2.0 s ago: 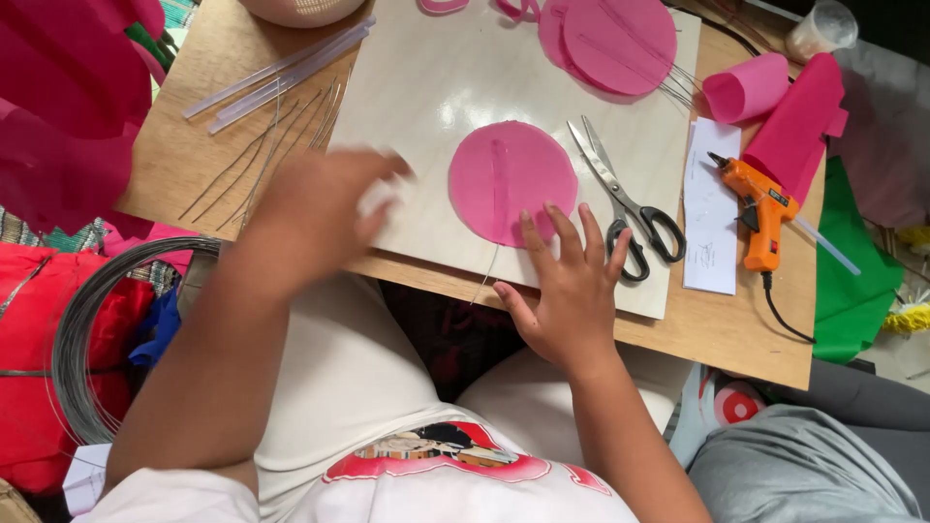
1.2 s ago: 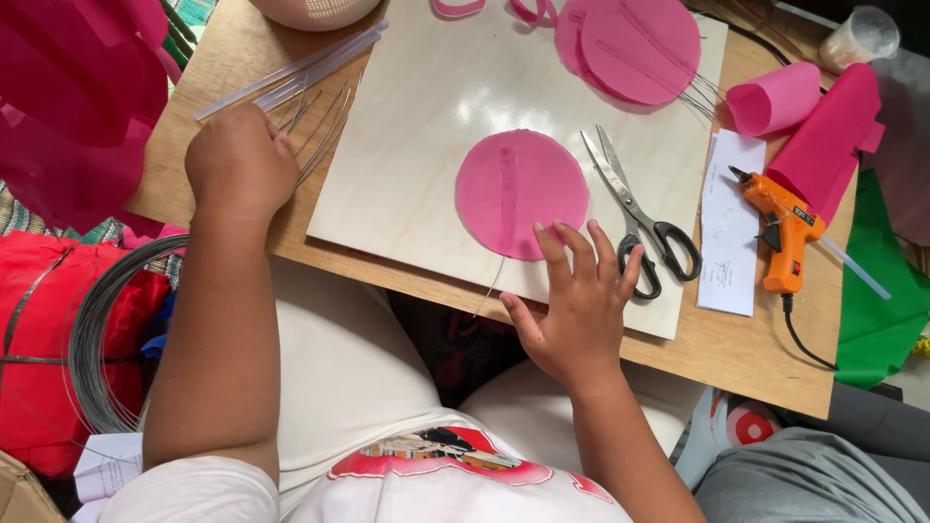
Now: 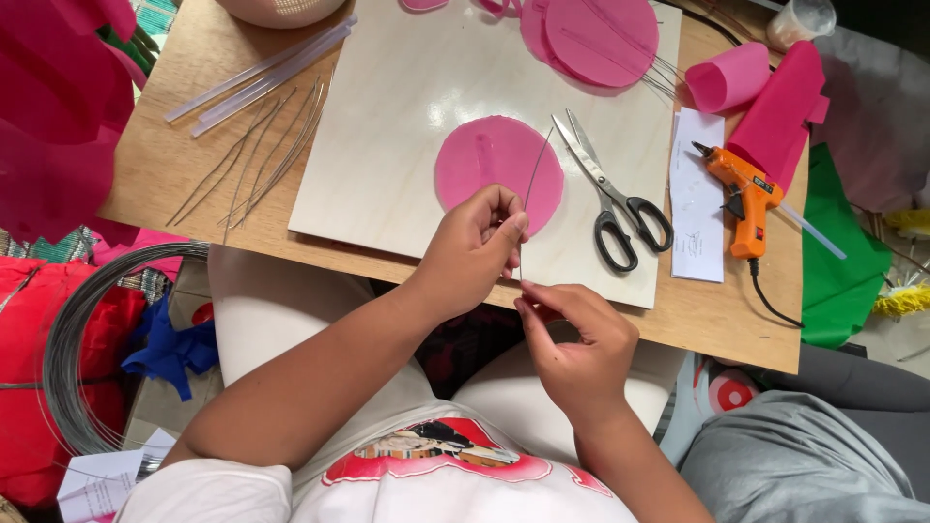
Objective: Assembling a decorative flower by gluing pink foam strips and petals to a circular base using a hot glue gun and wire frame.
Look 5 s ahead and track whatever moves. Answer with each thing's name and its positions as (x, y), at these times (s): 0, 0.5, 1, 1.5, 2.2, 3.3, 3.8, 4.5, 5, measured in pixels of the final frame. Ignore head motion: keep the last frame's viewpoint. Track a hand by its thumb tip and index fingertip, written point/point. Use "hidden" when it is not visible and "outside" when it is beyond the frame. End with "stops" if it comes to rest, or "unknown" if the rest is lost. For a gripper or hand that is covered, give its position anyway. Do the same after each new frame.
left hand: (518, 215)/(521, 225) (500, 190)/(513, 168) (497, 220)/(527, 180) (497, 219)/(521, 202) (497, 223)/(521, 194) (517, 225)/(523, 186) stops
right hand: (520, 298)/(523, 285) (524, 273)/(522, 259) (534, 266)/(529, 253) (523, 267)/(519, 255) (524, 264)/(519, 250) (521, 261)/(520, 248) (526, 266)/(517, 248) (527, 283)/(523, 262) (536, 291)/(531, 275)

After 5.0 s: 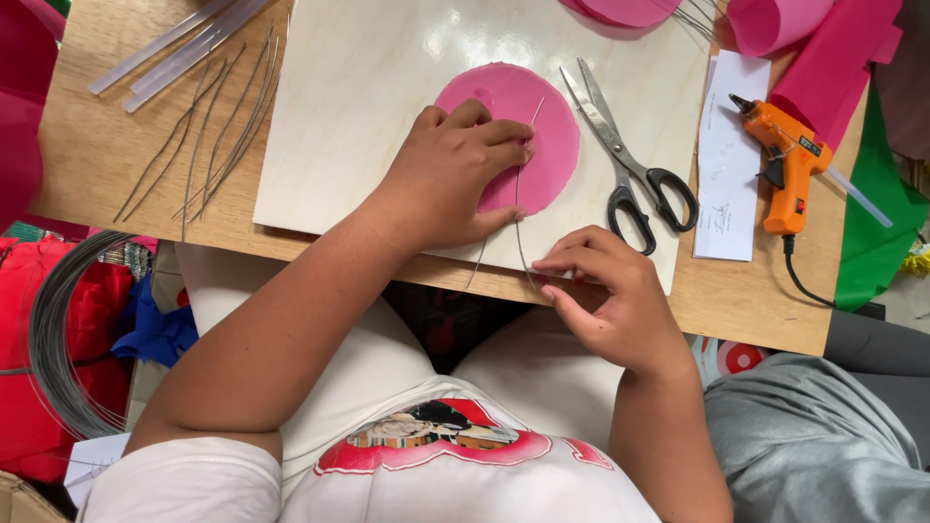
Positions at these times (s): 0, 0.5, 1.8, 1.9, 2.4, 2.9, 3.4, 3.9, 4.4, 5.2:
orange hot glue gun: (789, 148) (789, 148) (789, 148) (789, 148) (792, 149) (887, 151) (725, 153) (621, 125) (608, 120) (606, 116)
right hand: (540, 286)/(535, 268) (528, 293)/(527, 275) (769, 223)/(775, 206) (809, 207)/(843, 196) (788, 194)/(812, 191) (842, 210)/(868, 197) (727, 175)/(687, 174) (632, 141)/(614, 177) (622, 131)/(612, 170) (610, 135)/(633, 165)

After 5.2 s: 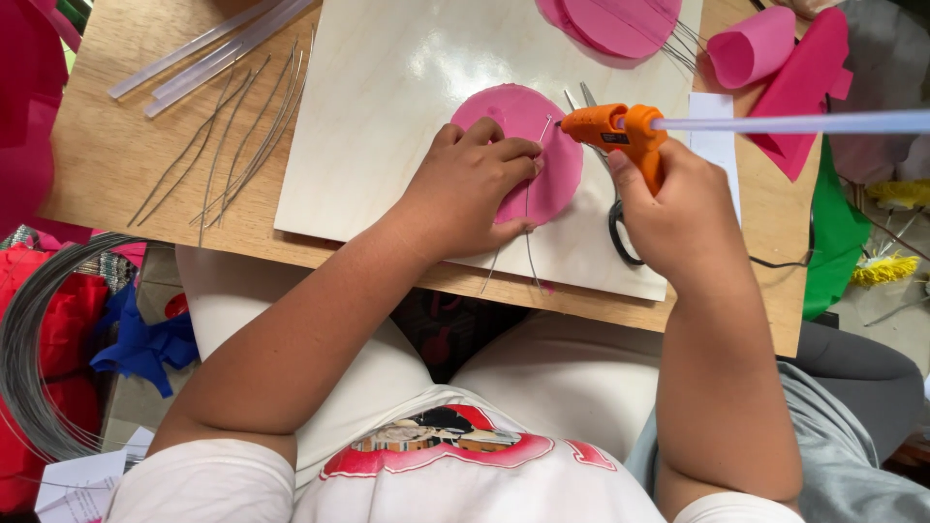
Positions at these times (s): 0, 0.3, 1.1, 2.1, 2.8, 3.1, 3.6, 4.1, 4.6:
orange hot glue gun: (625, 135) (761, 150) (761, 188) stops
narrow pink foam strip: hidden hidden outside outside (545, 333) (535, 211) (563, 170) (566, 144) (572, 135)
right hand: (619, 153)/(638, 181) (783, 167)/(756, 165) (822, 101)/(826, 106) outside (648, 291)/(656, 294) (568, 164)/(566, 147) (551, 121)/(556, 115) (542, 127)/(551, 120) (545, 119)/(559, 116)

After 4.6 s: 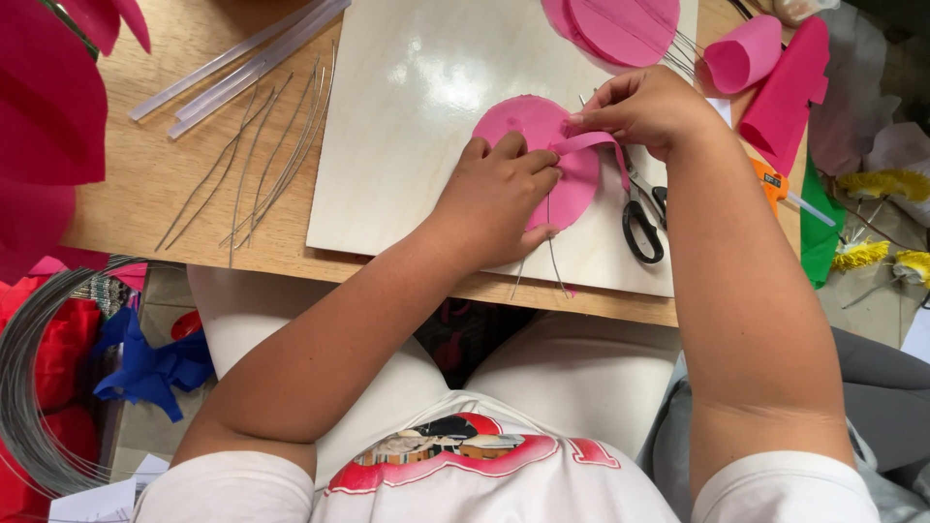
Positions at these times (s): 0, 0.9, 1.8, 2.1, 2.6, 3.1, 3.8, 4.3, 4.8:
right hand: (565, 125)/(579, 122) (566, 127)/(588, 118) (569, 104)/(575, 116) (590, 103)/(585, 106) (580, 101)/(582, 106) (565, 117)/(587, 117) (590, 90)/(585, 103) (598, 94)/(588, 106) (618, 107)/(598, 108)

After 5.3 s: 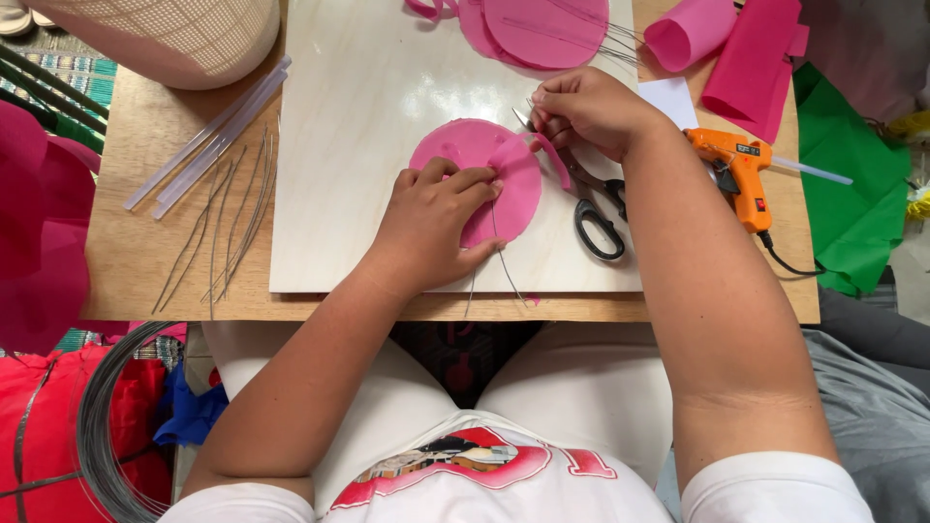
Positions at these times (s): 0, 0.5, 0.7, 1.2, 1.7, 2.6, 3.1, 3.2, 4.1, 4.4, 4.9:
narrow pink foam strip: (532, 141) (528, 139) (528, 138) (530, 140) (522, 148) (527, 155) (524, 147) (526, 146) (511, 171) (514, 180) (501, 203)
left hand: (501, 244)/(497, 190) (502, 245)/(498, 190) (502, 246)/(496, 191) (502, 247)/(497, 191) (502, 246)/(497, 190) (502, 245)/(496, 190) (503, 246)/(498, 190) (502, 246)/(497, 190) (491, 252)/(488, 207) stops
right hand: (531, 100)/(537, 126) (526, 133)/(524, 127) (523, 133)/(530, 129) (549, 123)/(524, 110) (500, 142)/(526, 118) (511, 142)/(524, 121) (528, 91)/(512, 102) (525, 102)/(520, 107) (487, 173)/(503, 160) (489, 177)/(485, 168) (493, 228)/(492, 223)

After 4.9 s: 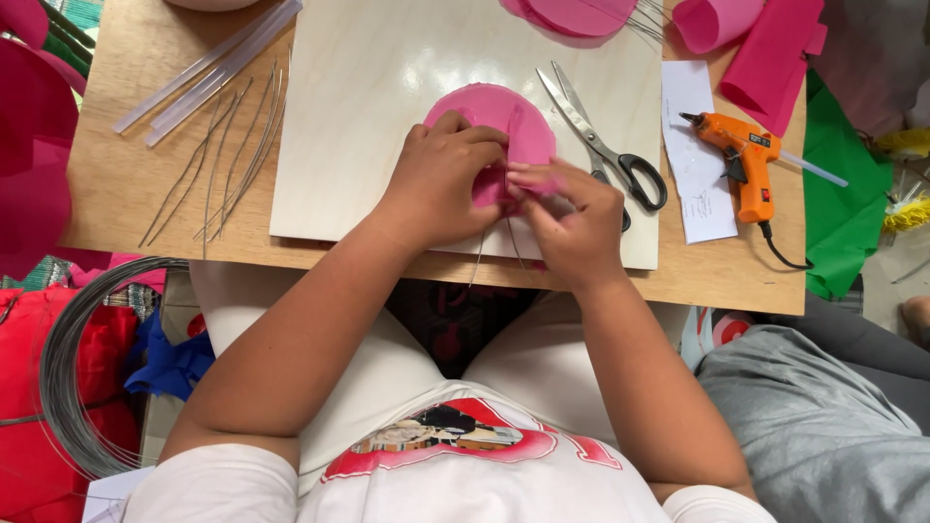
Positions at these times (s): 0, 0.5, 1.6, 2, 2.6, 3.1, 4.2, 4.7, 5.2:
narrow pink foam strip: (520, 163) (508, 176) (509, 172) (506, 175) (502, 194) stops
left hand: (498, 203)/(502, 176) (489, 206)/(510, 136) (521, 175)/(516, 128) (507, 151)/(511, 136) (508, 180)/(513, 134) (511, 181)/(513, 130) (504, 176)/(513, 133) (509, 173)/(516, 134) (500, 222)/(515, 134)
right hand: (510, 188)/(510, 183) (511, 221)/(496, 207) (528, 224)/(499, 208) (516, 220)/(494, 210) (509, 246)/(529, 259) (509, 256)/(509, 251) (512, 269)/(507, 251) (507, 268)/(506, 250) (508, 277)/(506, 247)

